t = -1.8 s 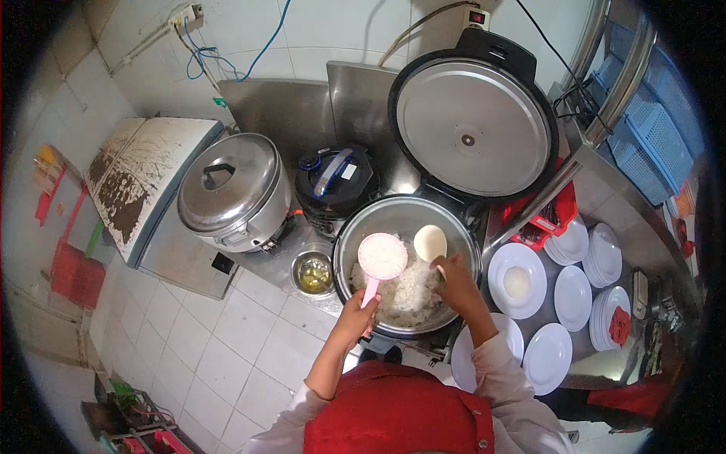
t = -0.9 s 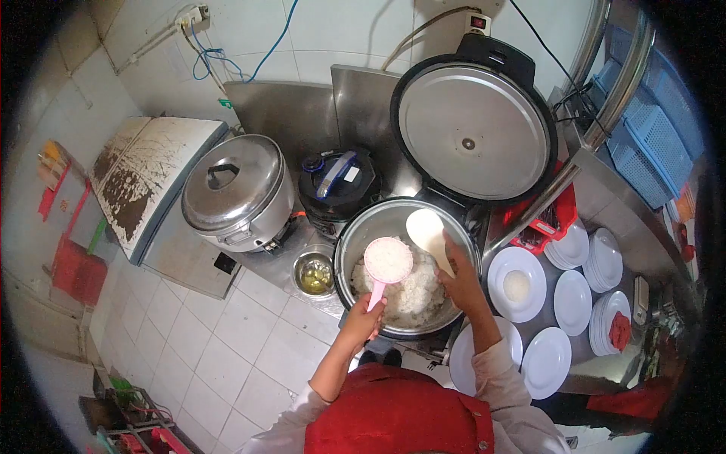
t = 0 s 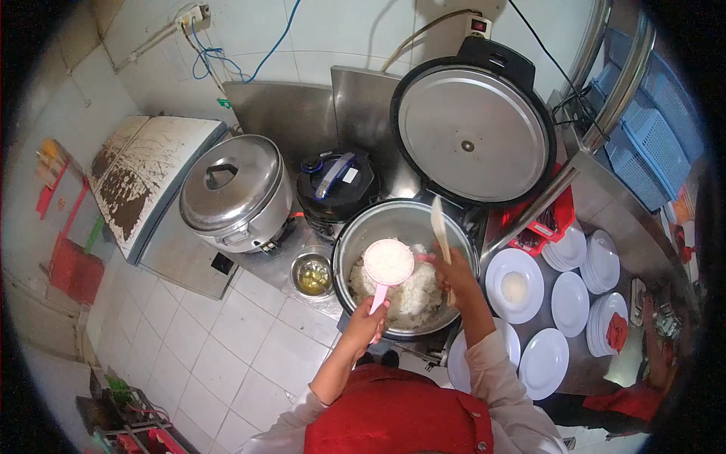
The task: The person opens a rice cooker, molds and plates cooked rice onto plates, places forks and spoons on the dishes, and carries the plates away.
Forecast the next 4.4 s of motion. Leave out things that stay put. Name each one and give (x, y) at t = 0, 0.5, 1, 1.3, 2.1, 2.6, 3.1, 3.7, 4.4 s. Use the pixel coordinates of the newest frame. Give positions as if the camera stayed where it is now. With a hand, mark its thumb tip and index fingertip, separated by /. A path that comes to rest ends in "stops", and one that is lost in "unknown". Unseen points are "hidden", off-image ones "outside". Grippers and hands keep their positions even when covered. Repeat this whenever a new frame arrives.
pink plastic rice mold scoop: (387, 266) (392, 264) (387, 262) (386, 264) (394, 264) (406, 259) (407, 266) (426, 277) (547, 307)
cream rice paddle: (441, 235) (449, 251) (420, 255) (424, 258) (411, 265) (444, 236) (430, 258) (463, 290) (492, 318)
left hand: (389, 302)/(388, 303) (395, 300)/(395, 304) (389, 298)/(387, 301) (387, 299)/(386, 301) (397, 302)/(394, 301) (402, 301)/(399, 302) (405, 303)/(403, 304) (423, 317)/(425, 308) (487, 356)/(491, 341)
right hand: (430, 261)/(438, 245) (430, 271)/(429, 253) (437, 277)/(436, 265) (440, 283)/(436, 271) (427, 288)/(423, 271) (461, 264)/(453, 254) (440, 286)/(437, 271) (425, 316)/(424, 307) (536, 327)/(527, 324)

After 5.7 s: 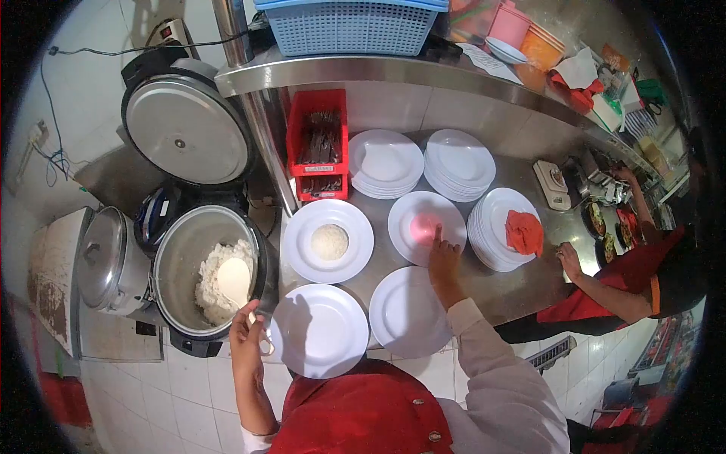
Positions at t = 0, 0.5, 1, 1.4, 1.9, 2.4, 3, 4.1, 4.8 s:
pink plastic rice mold scoop: (427, 232) (406, 206) (198, 290) (154, 286) (144, 314) (141, 308) (167, 263) (144, 267) (140, 270)
cream rice paddle: (239, 291) (230, 296) (213, 271) (187, 245) (205, 259) (215, 276) (173, 241) (228, 253) (216, 250)
left hand: (263, 319)/(256, 304) (250, 318)/(251, 309) (214, 323)/(223, 313) (160, 313)/(169, 307) (152, 331)/(159, 334) (148, 327)/(156, 330) (172, 291)/(179, 296) (145, 297)/(154, 295) (140, 300)/(150, 297)
right hand: (438, 248)/(441, 225) (417, 240)/(422, 228) (220, 309)/(217, 313) (203, 259)/(204, 262) (213, 263)/(213, 263) (223, 273)/(222, 272) (176, 233)/(180, 231) (230, 257)/(233, 254) (234, 293)/(234, 289)

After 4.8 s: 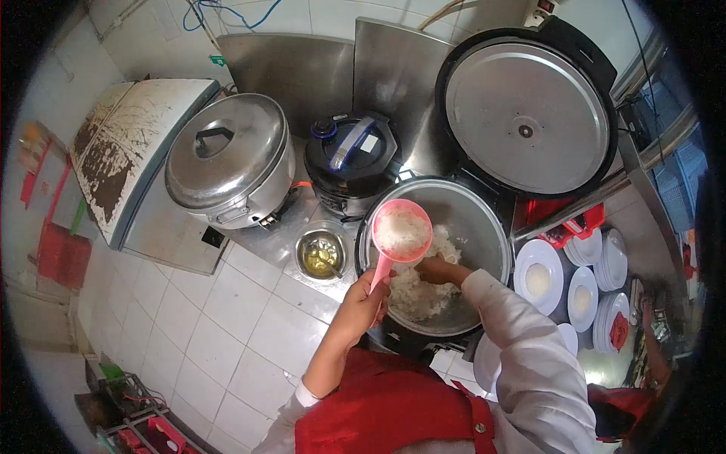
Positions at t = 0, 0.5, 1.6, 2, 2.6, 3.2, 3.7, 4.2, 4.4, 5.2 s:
pink plastic rice mold scoop: (400, 235) (400, 236) (442, 251) (433, 261) (438, 257) (436, 260) (437, 253) (437, 261) (436, 261) (433, 255)
cream rice paddle: (455, 240) (461, 238) (485, 236) (459, 258) (459, 260) (456, 255) (461, 262) (459, 253) (455, 250) (478, 245)
left hand: (388, 279)/(397, 277) (392, 279)/(395, 280) (440, 289)/(438, 292) (434, 290)/(425, 292) (438, 292)/(433, 293) (433, 296)/(429, 298) (433, 293)/(430, 295) (426, 301)/(425, 301) (420, 305)/(421, 301) (423, 298)/(417, 303)
right hand: (423, 281)/(419, 275) (475, 247)/(472, 238) (504, 269)/(503, 240) (472, 287)/(466, 268) (472, 288)/(467, 271) (464, 284)/(460, 266) (477, 285)/(472, 266) (476, 283)/(472, 265) (481, 284)/(476, 266) (484, 278)/(477, 265)

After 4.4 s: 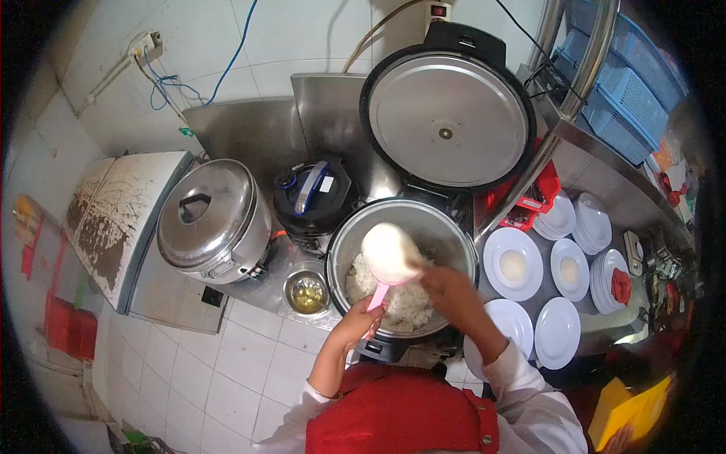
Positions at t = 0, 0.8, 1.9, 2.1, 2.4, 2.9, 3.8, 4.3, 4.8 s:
pink plastic rice mold scoop: (391, 269) (384, 264) (399, 254) (386, 249) (379, 248) (379, 249) (387, 262) (384, 263) (380, 260)
cream rice paddle: (398, 253) (431, 247) (404, 289) (424, 281) (424, 265) (445, 255) (433, 243) (403, 263) (438, 250)
left hand: (386, 310)/(387, 307) (384, 303)/(381, 308) (399, 291)/(399, 295) (388, 286)/(387, 293) (386, 290)/(384, 292) (384, 285)/(383, 293) (387, 300)/(387, 307) (385, 300)/(383, 305) (379, 299)/(377, 306)
right hand: (429, 276)/(422, 262) (445, 274)/(436, 264) (415, 315)/(440, 256) (437, 314)/(457, 266) (457, 304)/(453, 292) (467, 298)/(464, 277) (451, 278)/(449, 265) (424, 297)/(422, 281) (447, 288)/(459, 254)

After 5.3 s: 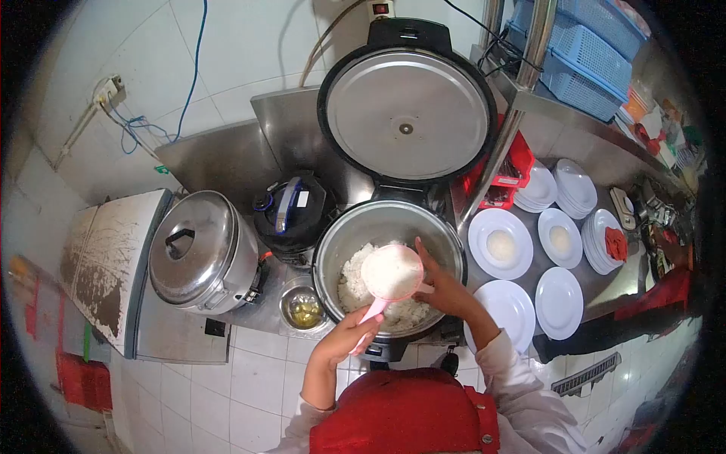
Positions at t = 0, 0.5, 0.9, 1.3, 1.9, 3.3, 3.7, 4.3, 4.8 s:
pink plastic rice mold scoop: (391, 276) (360, 259) (385, 263) (460, 279) (411, 287) (574, 299) (577, 301) (563, 304) (577, 295)
cream rice paddle: (413, 289) (388, 296) (468, 254) (516, 238) (511, 221) (539, 195) stops
left hand: (381, 318)/(382, 320) (362, 297)/(363, 301) (383, 304)/(380, 309) (447, 315)/(444, 321) (417, 327)/(413, 335) (569, 324)/(555, 342) (547, 329)/(546, 336) (543, 327)/(545, 332) (540, 328)/(538, 323)
right hand: (415, 297)/(420, 241) (413, 323)/(413, 266) (490, 288)/(493, 279) (538, 282)/(542, 262) (529, 255)/(531, 241) (569, 320)/(561, 315) (582, 318)/(576, 314) (565, 329)/(575, 304) (580, 314)/(592, 293)

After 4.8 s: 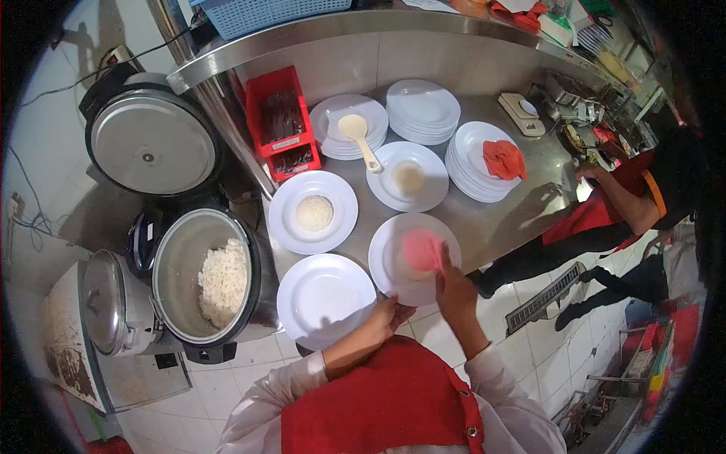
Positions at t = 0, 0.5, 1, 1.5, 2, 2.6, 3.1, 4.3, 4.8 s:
pink plastic rice mold scoop: (423, 252) (415, 262) (399, 218) (218, 309) (140, 352) (137, 346) (147, 343) (177, 273) (172, 280)
cream rice paddle: (360, 137) (360, 137) (360, 137) (360, 137) (361, 109) (214, 258) (227, 270) (160, 246) (168, 279)
left hand: (395, 296)/(398, 288) (396, 294)/(396, 285) (298, 337)/(307, 339) (259, 338)/(260, 332) (168, 358)/(165, 355) (152, 345)/(152, 345) (159, 344)/(158, 343) (184, 298)/(197, 299) (186, 298)/(195, 302)
right hand: (438, 276)/(449, 245) (432, 281)/(428, 250) (427, 235)/(414, 233) (303, 189)/(310, 161) (387, 121)/(383, 110) (217, 256)/(219, 254) (233, 271)/(232, 270) (164, 235)/(166, 229) (187, 292)/(172, 272)

